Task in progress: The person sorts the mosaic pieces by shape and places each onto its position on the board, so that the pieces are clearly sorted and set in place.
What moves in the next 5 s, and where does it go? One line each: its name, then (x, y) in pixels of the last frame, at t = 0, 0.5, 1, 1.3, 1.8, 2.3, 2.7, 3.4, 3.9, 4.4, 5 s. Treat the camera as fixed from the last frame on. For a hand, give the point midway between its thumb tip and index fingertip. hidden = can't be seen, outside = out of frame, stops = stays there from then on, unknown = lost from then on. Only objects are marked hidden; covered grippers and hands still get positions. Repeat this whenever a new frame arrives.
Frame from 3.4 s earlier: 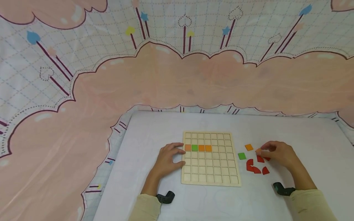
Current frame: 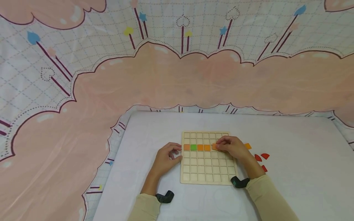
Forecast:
right hand: (212, 144) (212, 144) (212, 145) (211, 144) (212, 145) (211, 145) (211, 145) (211, 146) (211, 146) (212, 145) (240, 141)

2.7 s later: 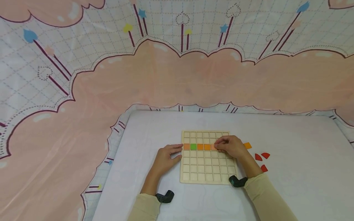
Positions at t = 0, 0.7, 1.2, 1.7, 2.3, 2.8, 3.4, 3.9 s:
bright orange square tile: (248, 145) (248, 145) (248, 145) (248, 145) (248, 145) (248, 145) (245, 146) (232, 145)
right hand: (211, 145) (211, 145) (211, 145) (212, 144) (240, 140) (243, 146) (241, 147) (227, 146)

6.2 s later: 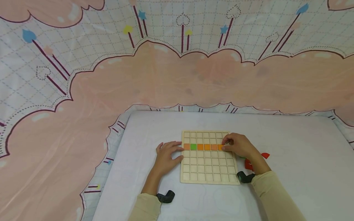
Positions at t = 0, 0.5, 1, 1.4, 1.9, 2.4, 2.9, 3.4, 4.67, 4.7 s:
green square tile: (242, 156) (242, 156) (242, 156) (242, 155) (242, 154) (242, 151) (236, 145) (229, 147) stops
right hand: (219, 146) (219, 146) (231, 149) (236, 153) (236, 154) (236, 151) (232, 143) (225, 144) stops

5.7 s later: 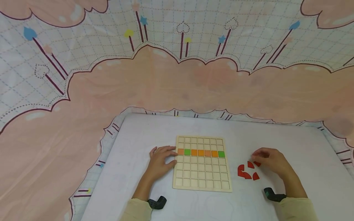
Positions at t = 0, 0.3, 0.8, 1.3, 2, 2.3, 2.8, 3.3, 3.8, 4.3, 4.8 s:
red quarter-circle tile: (257, 164) (257, 163) (257, 163) (255, 160) (234, 151) (219, 152) (197, 153) (183, 157) (180, 157) stops
right hand: (248, 156) (252, 161) (252, 164) (250, 161) (230, 150) (215, 152) (194, 153) (181, 154) (178, 155) (178, 157) (178, 158)

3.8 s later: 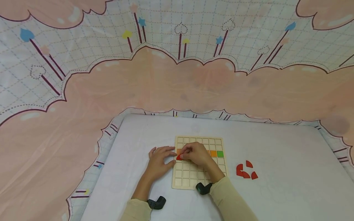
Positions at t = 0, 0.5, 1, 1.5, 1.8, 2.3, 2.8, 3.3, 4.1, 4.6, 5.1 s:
right hand: (177, 155) (177, 157) (177, 158) (177, 158) (179, 158) (202, 155) (229, 156) (240, 161) (242, 164) (242, 164) (241, 162)

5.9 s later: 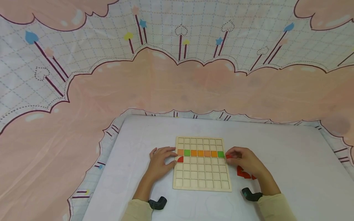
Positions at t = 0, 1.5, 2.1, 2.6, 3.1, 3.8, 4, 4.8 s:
red quarter-circle tile: (228, 157) (187, 157) stops
right hand: (222, 157) (183, 155) (184, 157) (184, 158) (185, 159) (185, 159) (186, 159) (220, 156)

